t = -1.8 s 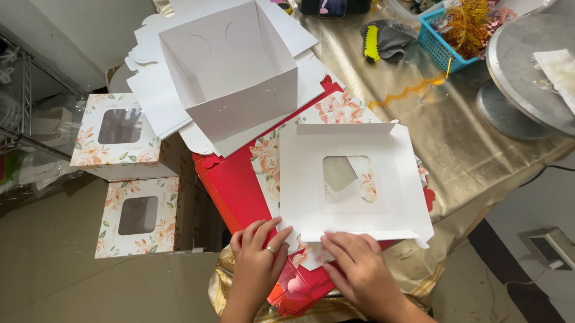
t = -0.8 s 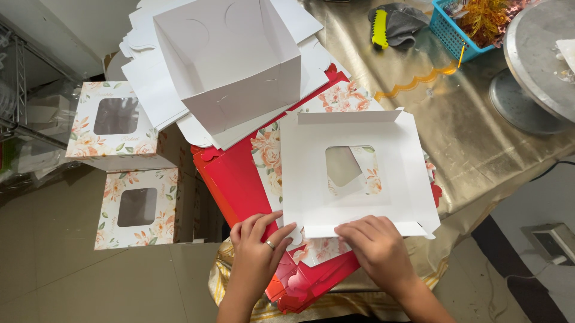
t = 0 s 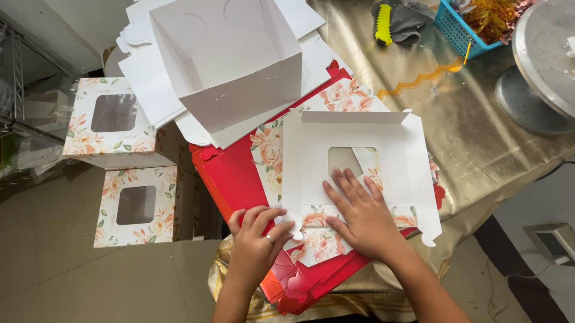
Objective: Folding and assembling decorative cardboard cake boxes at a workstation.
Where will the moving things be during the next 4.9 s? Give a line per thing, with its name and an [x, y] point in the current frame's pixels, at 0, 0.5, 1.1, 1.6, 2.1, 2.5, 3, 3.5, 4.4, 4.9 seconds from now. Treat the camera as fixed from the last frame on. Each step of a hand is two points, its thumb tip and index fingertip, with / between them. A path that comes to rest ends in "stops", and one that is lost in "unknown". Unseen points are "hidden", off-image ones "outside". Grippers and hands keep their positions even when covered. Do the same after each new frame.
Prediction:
floral cardboard box lid with window and white inside: [355, 173] [354, 173] [355, 176] [355, 176] [354, 177] [358, 181] [356, 182] [350, 182] [345, 181] [344, 180]
left hand: [290, 235]/[289, 225] [294, 220]/[281, 194] [293, 250]/[291, 224] [300, 250]/[294, 228] [306, 252]/[294, 228] [303, 239]/[295, 226] [292, 131]/[293, 109] [288, 139]/[291, 118] [292, 159]/[283, 135] [293, 153]/[283, 146]
right hand: [328, 218]/[325, 184] [327, 219]/[325, 184] [326, 221]/[325, 187] [326, 222]/[324, 187] [325, 223]/[324, 188] [327, 225]/[325, 191] [327, 227]/[325, 192] [324, 231]/[320, 196] [322, 232]/[316, 197] [322, 233]/[316, 197]

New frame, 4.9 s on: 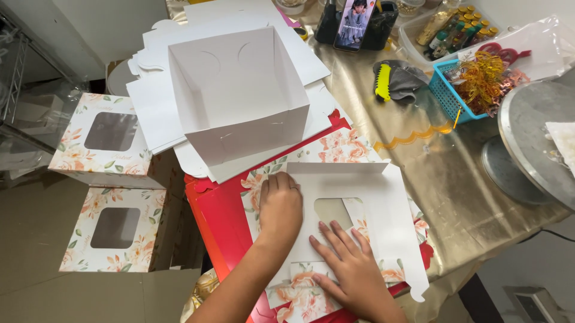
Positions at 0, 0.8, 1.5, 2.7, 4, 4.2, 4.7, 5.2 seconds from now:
floral cardboard box lid with window and white inside: [341, 223] [335, 230] [298, 225] [299, 222] [293, 218] stops
left hand: [295, 190]/[285, 182] [294, 222]/[288, 197] [350, 295]/[340, 251] [352, 291]/[334, 244] [364, 315]/[360, 273] [365, 314]/[359, 273] [365, 304]/[360, 274] [367, 289]/[361, 275]
right hand: [315, 276]/[313, 238] [317, 285]/[311, 251] [366, 304]/[367, 278] [364, 295]/[363, 282] [369, 287]/[389, 239] [371, 287]/[392, 240] [379, 248]/[401, 207] [342, 178]/[348, 152]

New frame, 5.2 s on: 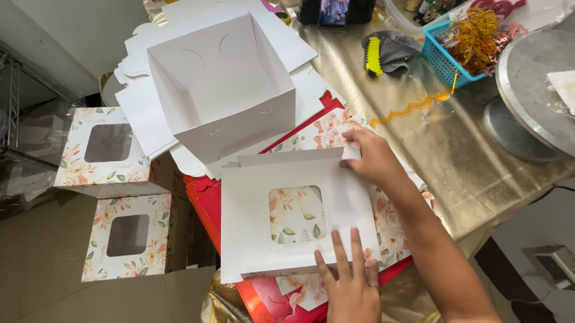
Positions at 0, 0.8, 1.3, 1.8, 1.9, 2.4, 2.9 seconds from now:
left hand: [376, 272]/[369, 259] [374, 269]/[368, 253] [368, 288]/[372, 260] [359, 288]/[375, 266] [360, 286]/[375, 265] [356, 282]/[372, 262] [291, 319]/[276, 308]
right hand: [340, 165]/[343, 137] [347, 181]/[348, 162] [344, 173]/[347, 163] [356, 187]/[355, 163] [355, 186]/[356, 160] [365, 168]/[355, 160] [356, 212]/[355, 160]

